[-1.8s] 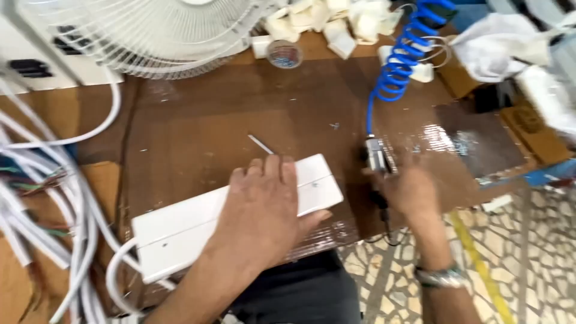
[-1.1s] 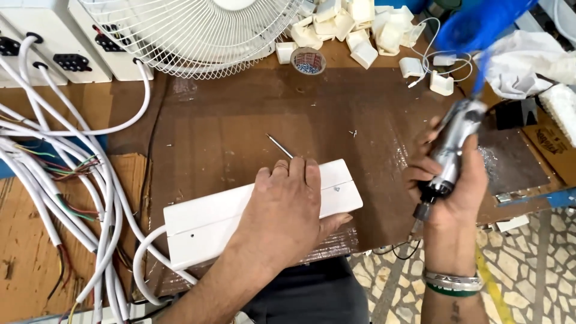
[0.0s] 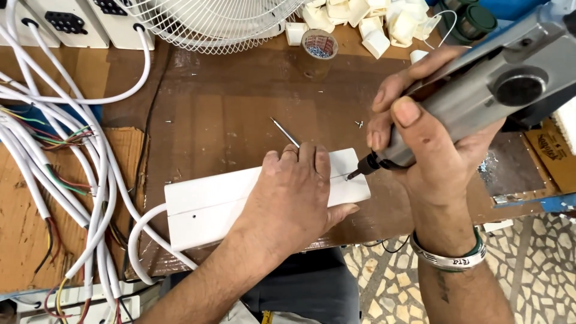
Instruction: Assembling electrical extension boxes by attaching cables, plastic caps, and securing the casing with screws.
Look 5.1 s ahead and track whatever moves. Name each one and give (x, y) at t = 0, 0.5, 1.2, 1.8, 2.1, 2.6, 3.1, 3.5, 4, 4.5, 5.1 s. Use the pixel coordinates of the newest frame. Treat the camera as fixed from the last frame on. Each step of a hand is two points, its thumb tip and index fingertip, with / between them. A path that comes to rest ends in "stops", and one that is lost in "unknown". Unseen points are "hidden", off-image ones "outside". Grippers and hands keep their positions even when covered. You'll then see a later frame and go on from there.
white extension box with cable: (267, 200) (269, 199) (275, 199) (282, 195) (281, 194) (279, 192) (274, 194) (269, 197) (274, 202) (280, 191) (233, 227)
silver pneumatic screwdriver with blue hose: (477, 99) (454, 123) (322, 163) (357, 160) (324, 139) (356, 127) (562, 152) (433, 173) (396, 163) stops
left hand: (357, 203)/(308, 163) (358, 201)/(310, 160) (356, 198)/(316, 158) (361, 197)/(319, 163) (358, 195)/(319, 160) (357, 194)/(319, 157) (357, 188)/(321, 149) (346, 171)/(319, 155) (347, 174)/(320, 163) (347, 170)/(327, 159) (144, 226)/(149, 189)
right hand: (400, 106)/(422, 70) (374, 153)/(399, 110) (387, 174)/(414, 133) (391, 149)/(422, 124) (382, 150)/(407, 123) (390, 146)/(412, 113) (567, 91)/(553, 75) (404, 170)/(428, 153) (378, 134)/(381, 133) (364, 121)/(366, 120) (215, 215)/(196, 207)

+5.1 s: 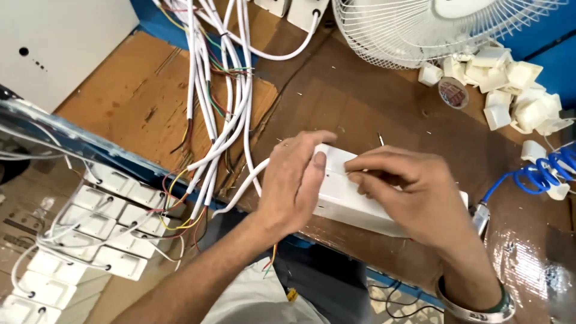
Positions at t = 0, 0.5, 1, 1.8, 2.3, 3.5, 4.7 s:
white extension box with cable: (383, 196) (351, 186) (349, 187) (350, 184) (366, 179) (379, 194) (376, 192)
silver pneumatic screwdriver with blue hose: (478, 225) (478, 225) (478, 225) (478, 225) (478, 225) (478, 137) (425, 120)
small silver screw: hidden hidden (319, 174) (319, 170) hidden (331, 174) (331, 174)
left hand: (323, 160)/(334, 139) (307, 156)/(323, 147) (308, 157)/(325, 147) (312, 156)/(327, 145) (320, 161)/(329, 131) (322, 175)/(338, 153) (324, 176)/(338, 153)
right hand: (358, 184)/(350, 170) (335, 187)/(330, 178) (337, 187)/(329, 176) (339, 181)/(334, 175) (365, 193)/(365, 170) (505, 118)/(496, 90) (422, 118)/(422, 87)

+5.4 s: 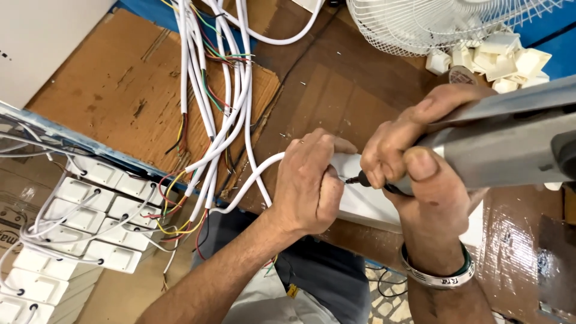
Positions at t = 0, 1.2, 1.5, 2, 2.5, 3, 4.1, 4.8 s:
white extension box with cable: (392, 200) (392, 200) (408, 212) (416, 231) (388, 224) (399, 257) (383, 260) (418, 224)
silver pneumatic screwdriver with blue hose: (491, 148) (494, 156) (520, 144) outside (479, 268) (489, 283) stops
left hand: (334, 179)/(353, 153) (335, 180)/(351, 154) (338, 180)/(354, 161) (339, 202)/(354, 172) (314, 245)/(334, 172) (313, 260)/(342, 195) (291, 205)/(291, 236) (366, 183)/(365, 149)
right hand: (414, 151)/(430, 109) (412, 175)/(420, 122) (397, 161)/(412, 115) outside (457, 283)/(489, 274) (441, 230)/(449, 207) outside/(441, 284) (510, 250)/(477, 217)

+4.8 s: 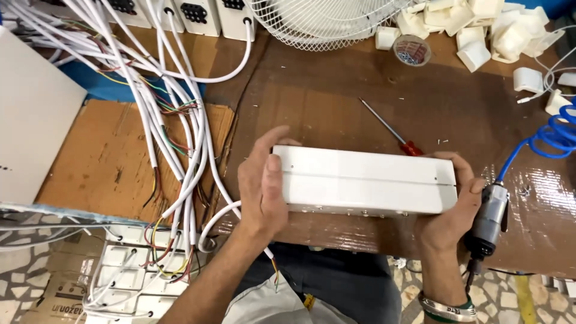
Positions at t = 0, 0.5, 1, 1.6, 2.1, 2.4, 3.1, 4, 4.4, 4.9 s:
left hand: (274, 160)/(286, 130) (279, 146)/(303, 141) (399, 195)/(369, 145) (425, 221)/(395, 153) (425, 223)/(393, 155) (427, 216)/(398, 153) (428, 221)/(400, 151) (442, 215)/(412, 161) (451, 219)/(415, 159) (454, 215)/(417, 154)
right hand: (475, 179)/(440, 157) (485, 187)/(446, 164) (489, 177)/(454, 152) (444, 178)/(439, 160) (456, 173)/(441, 166) (480, 190)/(459, 165) (505, 183)/(440, 167) (493, 182)/(460, 155) (497, 181)/(456, 165) (494, 179)/(453, 164)

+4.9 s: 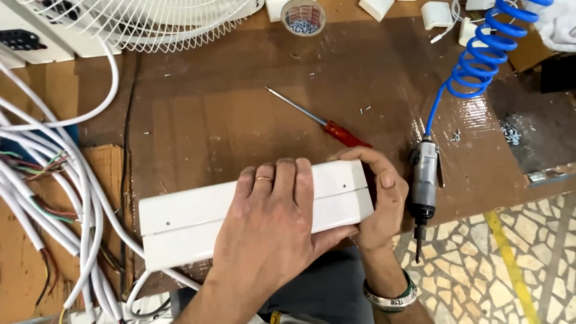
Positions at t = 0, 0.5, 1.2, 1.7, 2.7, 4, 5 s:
white extension box with cable: (256, 214) (246, 222) (243, 218) (246, 214) (251, 213) (239, 208) (240, 203)
silver pneumatic screwdriver with blue hose: (425, 180) (425, 180) (425, 180) (425, 180) (425, 180) (327, 102) hidden
left hand: (353, 226)/(298, 165) (348, 228)/(292, 167) (341, 224)/(286, 158) (343, 222)/(286, 156) (348, 222)/(290, 157) (353, 220)/(283, 162) (358, 215)/(290, 155)
right hand: (384, 173)/(345, 158) (362, 109)/(362, 105) (373, 122)/(367, 108) (354, 191)/(350, 177) (359, 197)/(356, 158) (385, 30)/outside (286, 72)/(271, 29)

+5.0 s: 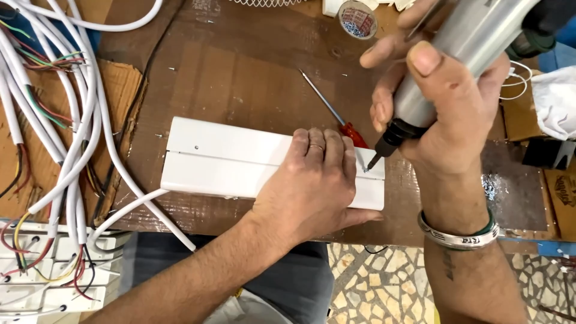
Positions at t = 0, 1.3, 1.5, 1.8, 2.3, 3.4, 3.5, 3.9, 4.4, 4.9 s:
white extension box with cable: (274, 167) (276, 166) (274, 165) (277, 167) (279, 167) (269, 110) (272, 107) (271, 107) (270, 113) (277, 114)
silver pneumatic screwdriver with blue hose: (445, 63) (513, 84) (446, 108) (433, 129) (443, 120) stops
left hand: (376, 210)/(337, 138) (379, 211)/(346, 135) (378, 211)/(345, 136) (383, 212)/(349, 135) (385, 210)/(349, 138) (344, 150)/(329, 78) (339, 150)/(335, 72) (348, 150)/(334, 90) (341, 157)/(338, 89) (345, 157)/(343, 89)
right hand: (417, 55)/(412, 19) (458, 65)/(457, 44) (407, 110)/(411, 103) (407, 127)/(412, 134) (415, 201)/(413, 188) (423, 204)/(426, 196) (436, 185)/(438, 177) (377, 119)/(367, 108) (369, 114)/(368, 117) (373, 120)/(369, 122)

